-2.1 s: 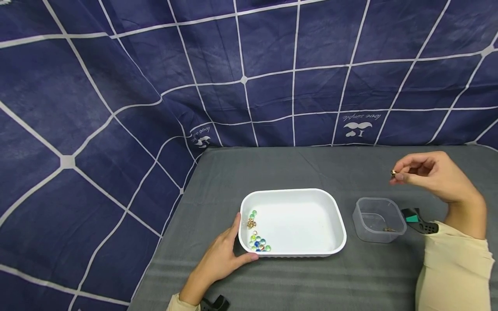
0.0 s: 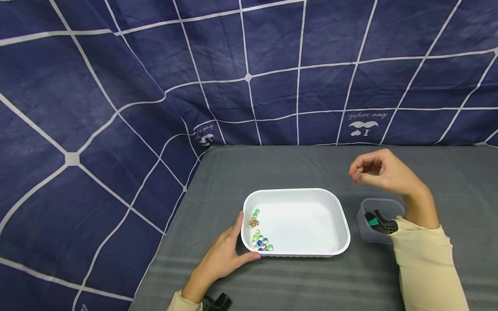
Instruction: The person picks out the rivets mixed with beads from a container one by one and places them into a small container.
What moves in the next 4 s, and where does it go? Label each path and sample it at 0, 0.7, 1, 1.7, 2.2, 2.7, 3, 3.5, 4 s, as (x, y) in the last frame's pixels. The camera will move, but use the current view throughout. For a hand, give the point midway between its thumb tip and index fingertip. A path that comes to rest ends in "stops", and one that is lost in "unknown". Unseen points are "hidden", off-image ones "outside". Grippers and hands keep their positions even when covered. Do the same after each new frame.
right hand: (354, 178) (317, 181) (303, 186) (274, 187) (263, 195) (262, 202) (259, 210) (255, 221) (254, 232)

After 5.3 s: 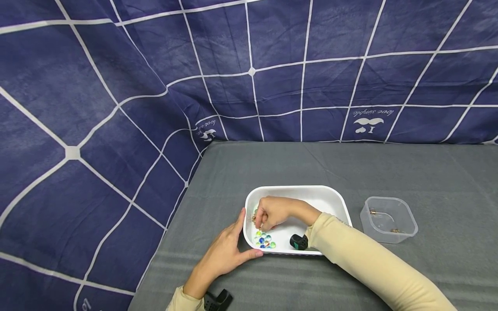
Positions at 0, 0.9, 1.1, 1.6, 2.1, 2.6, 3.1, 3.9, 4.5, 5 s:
small brass rivet: (259, 229) hidden hidden (260, 219) (261, 207) (269, 202) (284, 202) (321, 187) (350, 179) (373, 177)
right hand: (259, 234) (258, 231) (258, 230) (257, 223) (259, 209) (268, 207) (284, 207) (322, 191) (352, 181) (376, 181)

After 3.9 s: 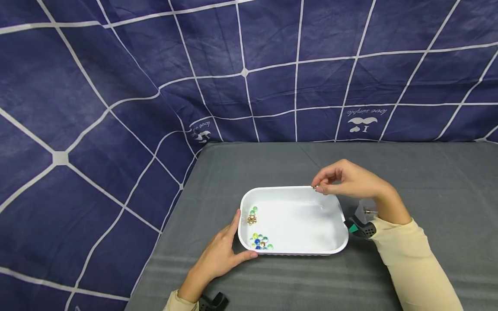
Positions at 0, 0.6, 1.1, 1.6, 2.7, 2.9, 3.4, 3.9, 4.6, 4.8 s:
small brass rivet: (314, 187) (343, 179) (366, 176) (387, 178) hidden hidden hidden hidden hidden hidden
right hand: (316, 192) (346, 182) (369, 180) (391, 181) (390, 180) (387, 180) (376, 180) (357, 181) (328, 182) (322, 182)

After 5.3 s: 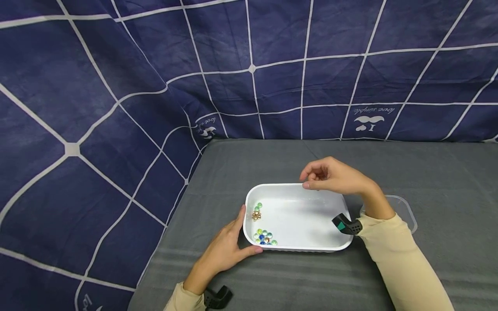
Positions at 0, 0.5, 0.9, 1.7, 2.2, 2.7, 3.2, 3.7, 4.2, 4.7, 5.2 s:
right hand: (303, 186) (289, 184) (275, 184) (259, 188) (259, 192) (259, 198) (259, 204) (259, 215) (259, 221) stops

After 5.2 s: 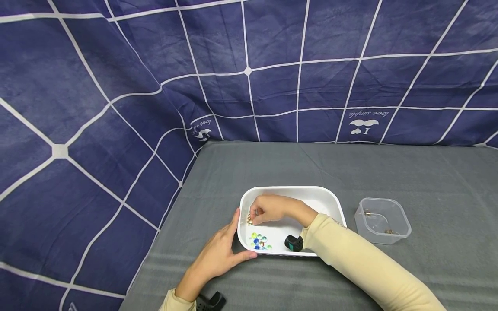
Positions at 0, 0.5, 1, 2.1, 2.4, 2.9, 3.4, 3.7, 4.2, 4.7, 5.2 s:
small brass rivet: hidden (254, 221) (254, 221) (255, 214) (256, 210) (258, 204) (265, 201) (272, 198) (288, 186) (302, 183) (315, 179)
right hand: (251, 227) (253, 227) (254, 226) (254, 216) (254, 212) (257, 208) (265, 206) (270, 202) (287, 190) (301, 186) (315, 183)

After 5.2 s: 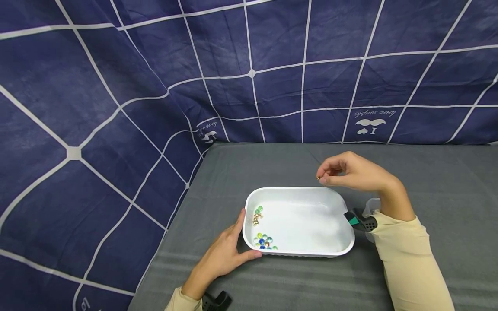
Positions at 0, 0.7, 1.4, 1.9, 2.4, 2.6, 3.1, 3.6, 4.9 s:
small brass rivet: (319, 179) (336, 181) (357, 179) (376, 174) (392, 176) (397, 176) (382, 227) stops
right hand: (320, 183) (338, 184) (361, 184) (381, 177) (398, 179) (402, 180) (415, 177) (408, 178) (378, 183)

